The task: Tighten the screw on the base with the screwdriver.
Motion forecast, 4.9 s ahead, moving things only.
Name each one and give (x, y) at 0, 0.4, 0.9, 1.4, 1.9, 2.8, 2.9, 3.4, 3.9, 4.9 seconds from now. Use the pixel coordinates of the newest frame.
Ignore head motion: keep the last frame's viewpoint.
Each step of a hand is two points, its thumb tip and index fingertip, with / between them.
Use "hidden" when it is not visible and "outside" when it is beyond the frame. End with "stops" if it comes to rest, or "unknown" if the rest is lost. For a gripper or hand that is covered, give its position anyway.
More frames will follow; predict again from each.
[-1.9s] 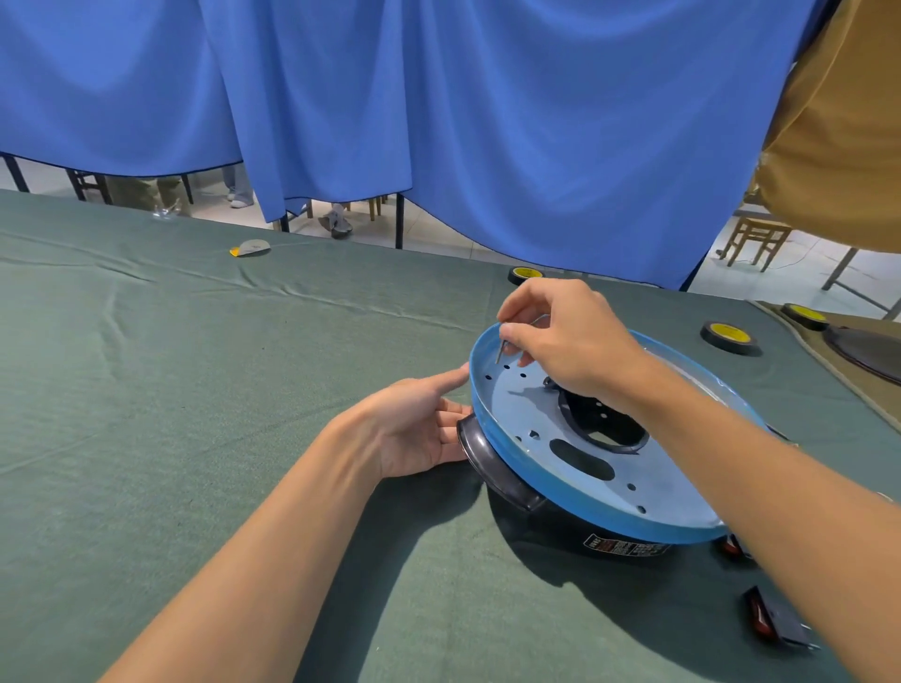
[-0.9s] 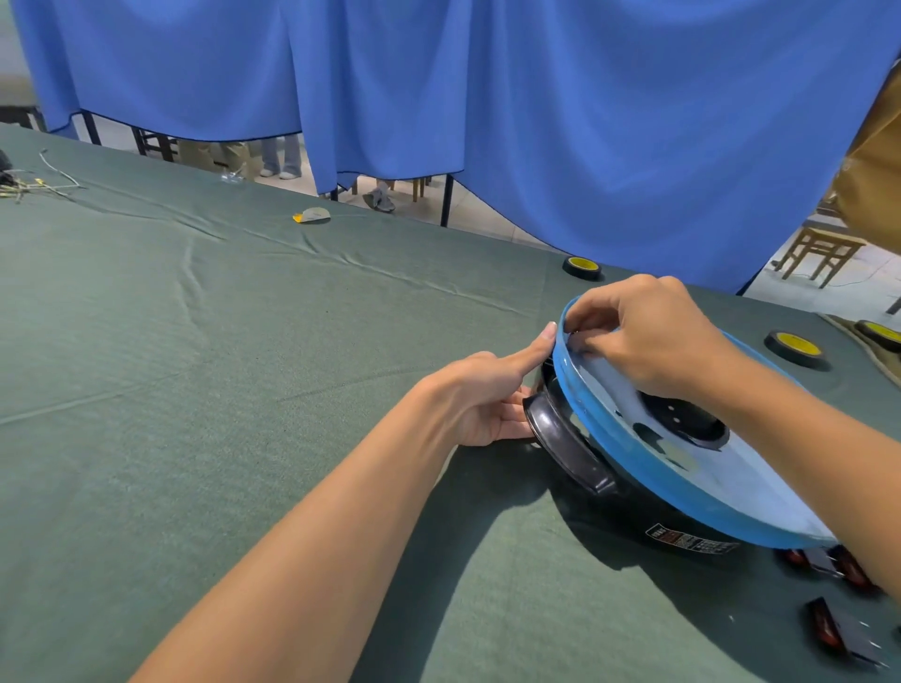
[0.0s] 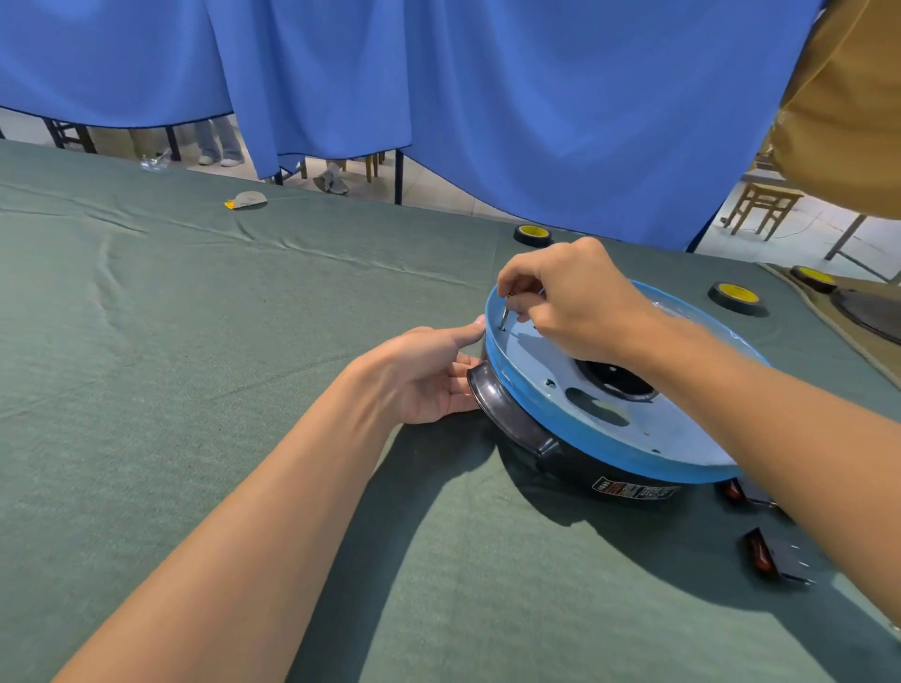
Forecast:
round blue and black appliance base: (622, 387) (627, 391) (628, 385) (627, 388) (627, 384) (626, 390) (628, 391) (640, 392) (630, 384) (628, 390)
left hand: (496, 325)/(500, 362) (505, 303)/(509, 365) (512, 276)/(514, 369) (511, 284)/(506, 365) (500, 287)/(506, 371) (510, 323)/(503, 369) (512, 324)/(504, 367) (516, 301)/(505, 359) (509, 274)/(509, 368) (499, 280)/(501, 364)
right hand: (520, 293)/(498, 293) (516, 299)/(501, 296) (527, 301)/(516, 294) (515, 309)/(509, 305) (508, 311)/(496, 301) (523, 307)/(519, 300) (520, 299)/(518, 296) (527, 311)/(525, 309) (530, 298)/(524, 293) (511, 305)/(496, 302)

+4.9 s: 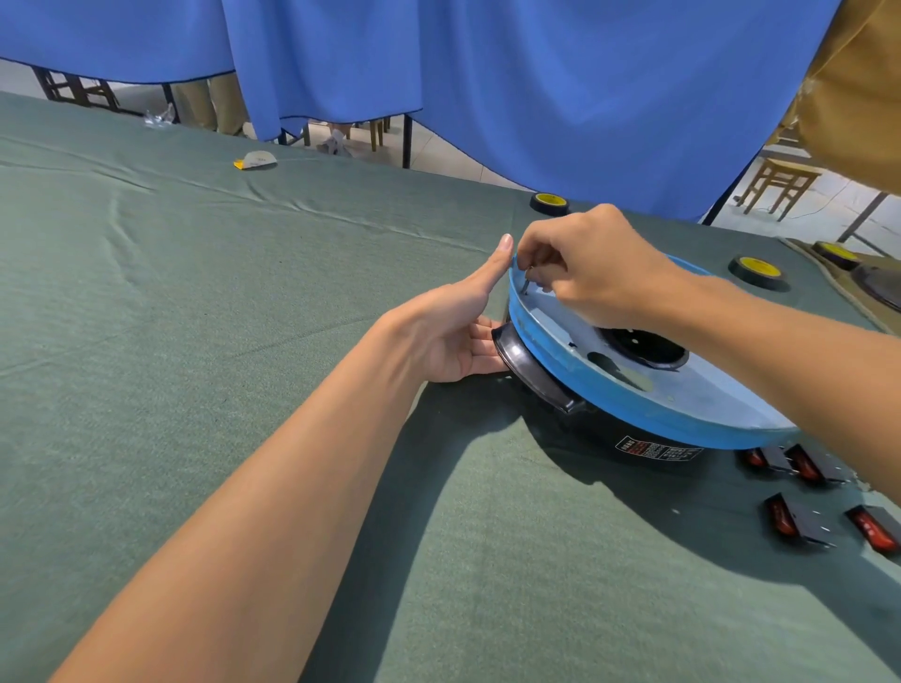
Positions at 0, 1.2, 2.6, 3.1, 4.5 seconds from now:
round blue and black appliance base: (650, 355) (647, 348) (642, 353) (640, 352) (610, 342)
small metal screw: (525, 284) (521, 289) hidden hidden (529, 325)
left hand: (524, 240)/(520, 328) (520, 293)/(511, 334) (515, 296)/(510, 334) (522, 278)/(512, 334) (527, 270)/(511, 327)
right hand: (535, 267)/(519, 263) (513, 278)/(511, 240) (512, 286)/(510, 287) (509, 283)/(533, 300) (756, 384)/(768, 376)

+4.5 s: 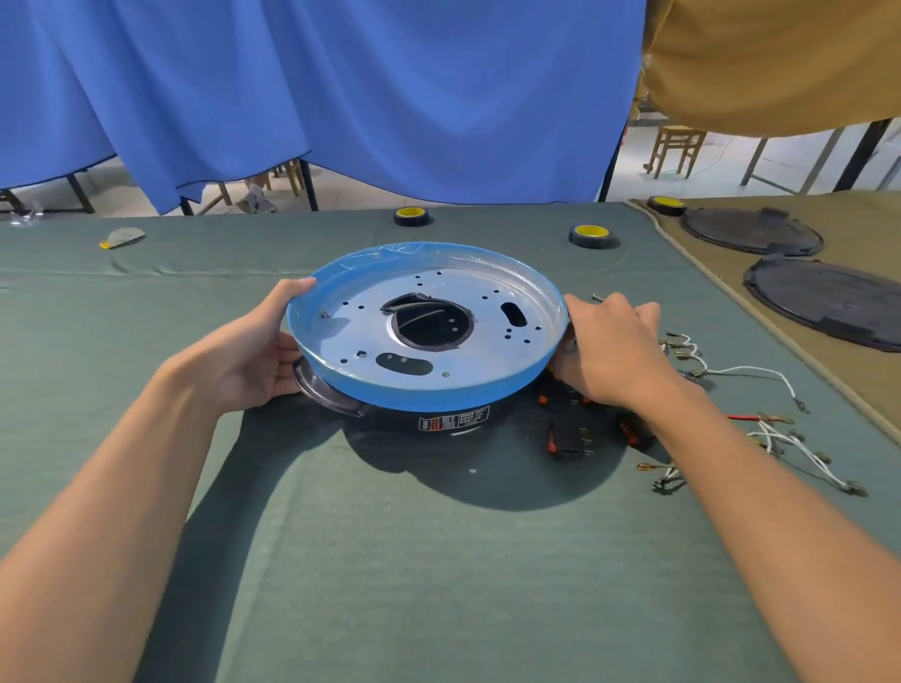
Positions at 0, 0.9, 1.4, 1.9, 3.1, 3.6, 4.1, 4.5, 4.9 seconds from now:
round blue and black appliance base: (427, 328) (436, 328) (434, 341) (443, 348) (445, 352) (435, 346) (425, 344) stops
small metal screw: (325, 315) (325, 315) (325, 315) (325, 315) (325, 315) (312, 344) stops
yellow-handled screwdriver: hidden (561, 235) (394, 240) (341, 251) (303, 264) (298, 267) (314, 263) (292, 266) (292, 268)
left hand: (322, 285)/(342, 336) (323, 297)/(338, 346) (313, 315)/(320, 353) (315, 288)/(328, 323) (318, 296)/(333, 326) (316, 296)/(312, 328) (318, 296)/(322, 286) (316, 306)/(323, 298) (326, 310)/(328, 317)
right hand: (547, 334)/(557, 325) (573, 244)/(577, 241) (396, 216)/(418, 184) (327, 224)/(336, 185) (289, 239)/(276, 199) (256, 233)/(289, 209) (283, 221)/(310, 205) (268, 226)/(260, 210) (248, 236)/(282, 222)

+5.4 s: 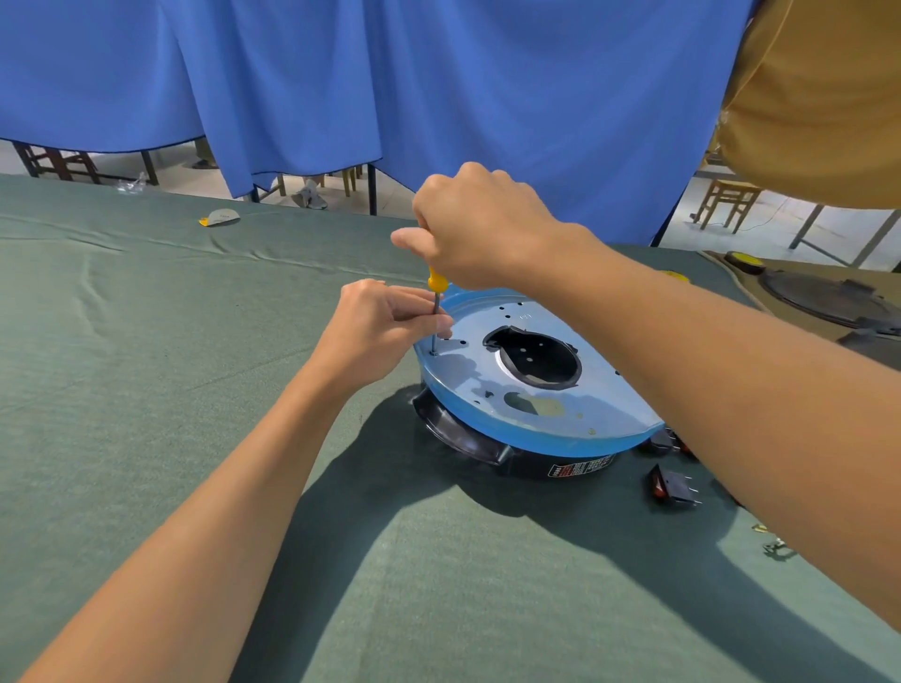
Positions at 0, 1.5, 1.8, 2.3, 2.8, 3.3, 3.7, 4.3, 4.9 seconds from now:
right hand: (397, 229)/(431, 220) (399, 249)/(416, 227) (396, 235)/(427, 218) (404, 240)/(412, 217) (412, 244)/(402, 222) (409, 240)/(417, 229) (416, 245)/(412, 230) (398, 231)/(426, 221) (423, 238)/(410, 219)

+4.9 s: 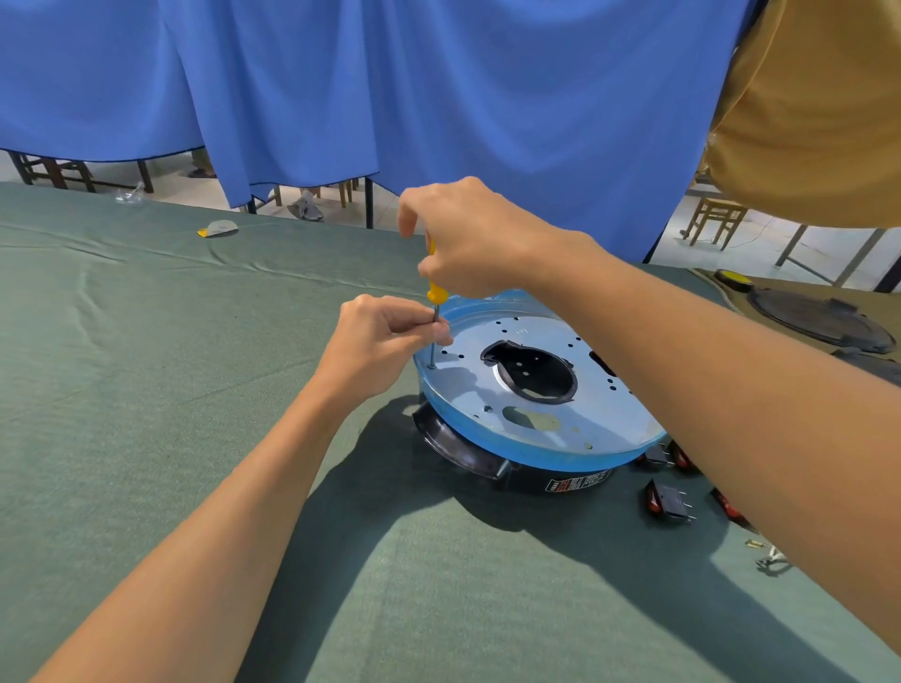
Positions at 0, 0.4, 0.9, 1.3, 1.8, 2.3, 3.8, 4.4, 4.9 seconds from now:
right hand: (424, 256)/(411, 237) (414, 273)/(413, 251) (422, 265)/(408, 247) (408, 270)/(417, 251) (437, 266)/(422, 258) (413, 261)/(400, 253) (420, 251)/(448, 252) (408, 276)/(428, 268) (412, 280)/(411, 258)

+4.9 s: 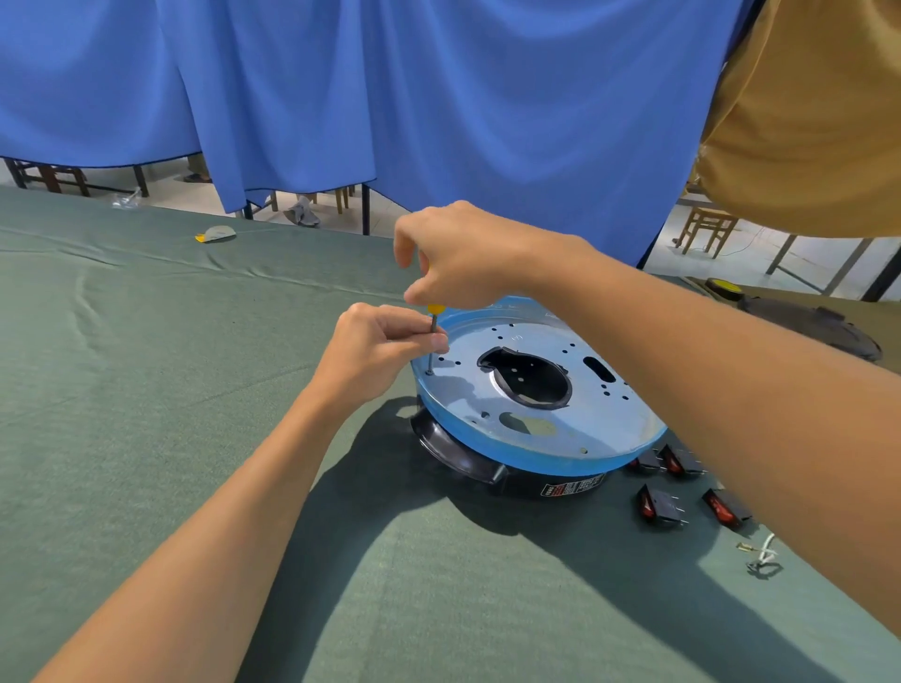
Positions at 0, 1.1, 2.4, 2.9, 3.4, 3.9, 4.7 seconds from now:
round blue and black appliance base: (535, 389) (535, 389) (541, 390) (548, 383) (553, 379) (550, 385) (557, 383)
small metal screw: (428, 373) (448, 364) stops
yellow-handled screwdriver: (435, 308) (426, 301) (498, 318) (508, 315) (514, 305) (479, 289) (469, 282)
left hand: (438, 342)/(445, 340) (411, 327)/(410, 366) (440, 319)/(442, 371) (428, 317)/(438, 365) (456, 311)/(442, 368) (462, 326)/(450, 368) (447, 318)/(443, 367)
right hand: (411, 288)/(410, 266) (383, 292)/(430, 272) (470, 316)/(462, 339) (480, 313)/(481, 328) (492, 303)/(478, 325) (453, 296)/(482, 303) (459, 281)/(456, 251)

